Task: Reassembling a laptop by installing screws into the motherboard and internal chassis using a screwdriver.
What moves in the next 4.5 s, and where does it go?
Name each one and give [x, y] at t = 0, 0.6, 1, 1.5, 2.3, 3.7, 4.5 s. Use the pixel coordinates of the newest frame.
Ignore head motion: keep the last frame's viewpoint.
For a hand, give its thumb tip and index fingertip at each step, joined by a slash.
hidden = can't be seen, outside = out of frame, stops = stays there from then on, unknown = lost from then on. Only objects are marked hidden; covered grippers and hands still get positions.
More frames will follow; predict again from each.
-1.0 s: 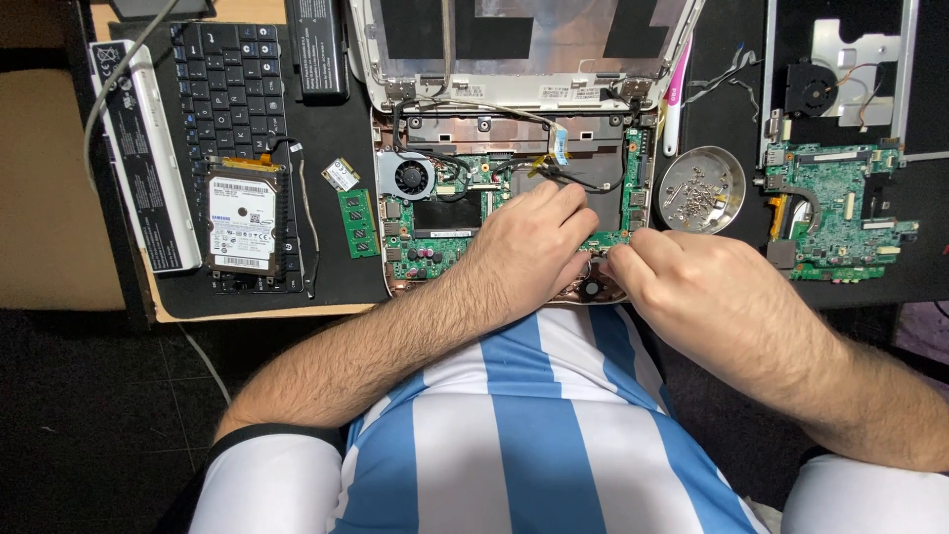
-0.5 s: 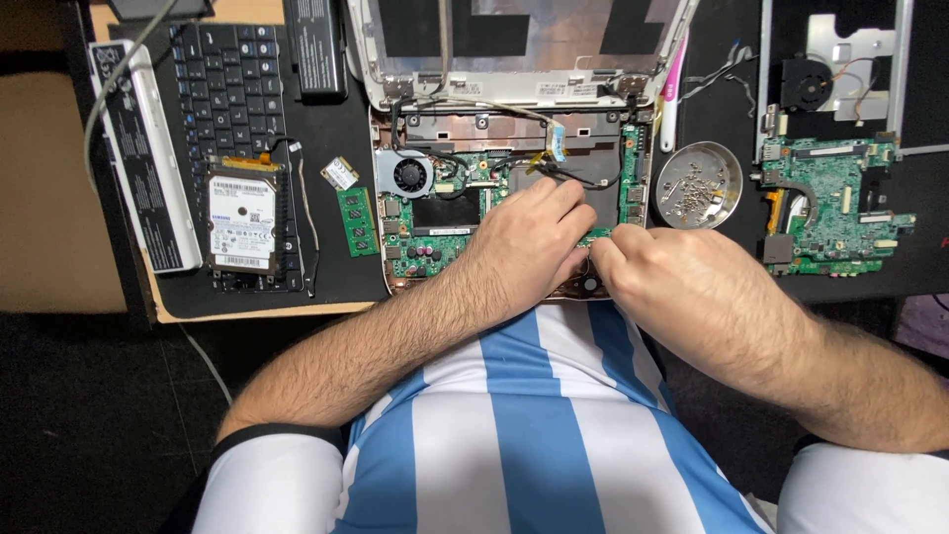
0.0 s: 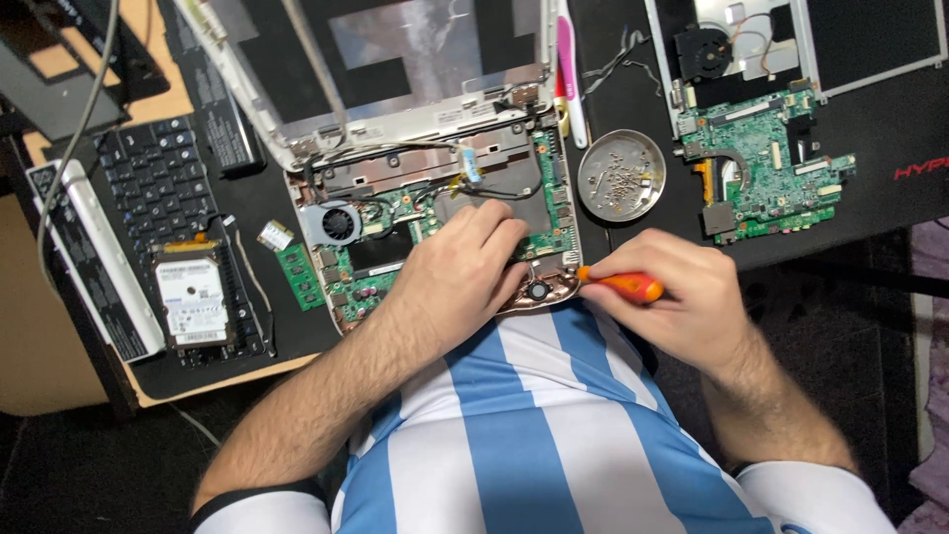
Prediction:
orange-handled screwdriver: [620, 282] [690, 177] [682, 184] [679, 179] [690, 179] [642, 180] [624, 112]
tiny metal screw: hidden hidden hidden hidden hidden [557, 192] [547, 126]
left hand: [520, 267]/[516, 239] [527, 252]/[549, 178] [529, 246]/[550, 170] [538, 232]/[551, 169] [538, 232]/[548, 172] [561, 184]/[551, 184] [554, 220]/[539, 171]
right hand: [585, 286]/[588, 275] [660, 164]/[703, 153] [647, 169]/[704, 166] [649, 168]/[694, 169] [655, 167]/[716, 168] [622, 182]/[680, 156] [600, 118]/[652, 84]

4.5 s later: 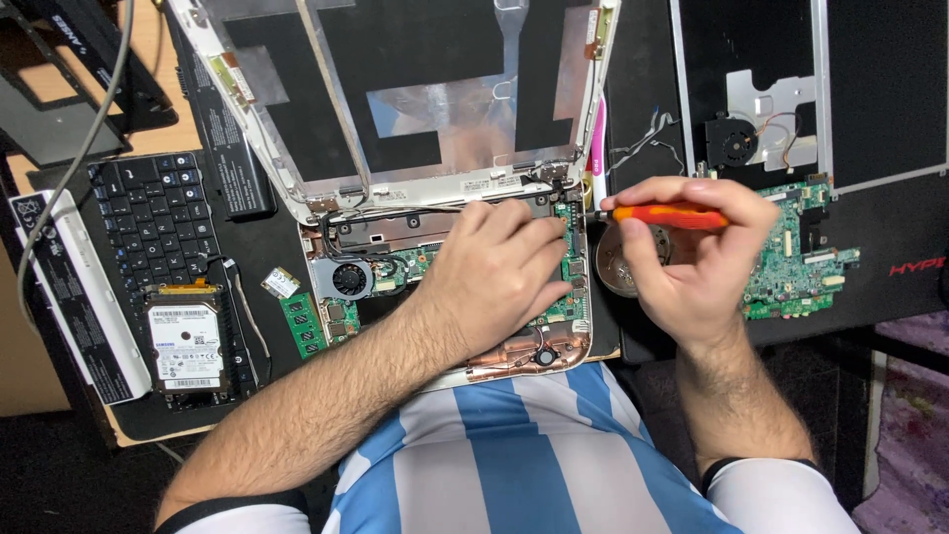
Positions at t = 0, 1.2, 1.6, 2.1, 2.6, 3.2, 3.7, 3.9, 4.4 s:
orange-handled screwdriver: [657, 217] [611, 201] [602, 192] [602, 196] [599, 199] stops
right hand: [630, 214]/[690, 200] [589, 199]/[624, 174] [580, 192]/[616, 169] [586, 194]/[627, 187] [577, 196]/[611, 189] [590, 200]/[628, 192] [588, 197]/[629, 195] [588, 197]/[628, 190] [580, 199]/[623, 195]

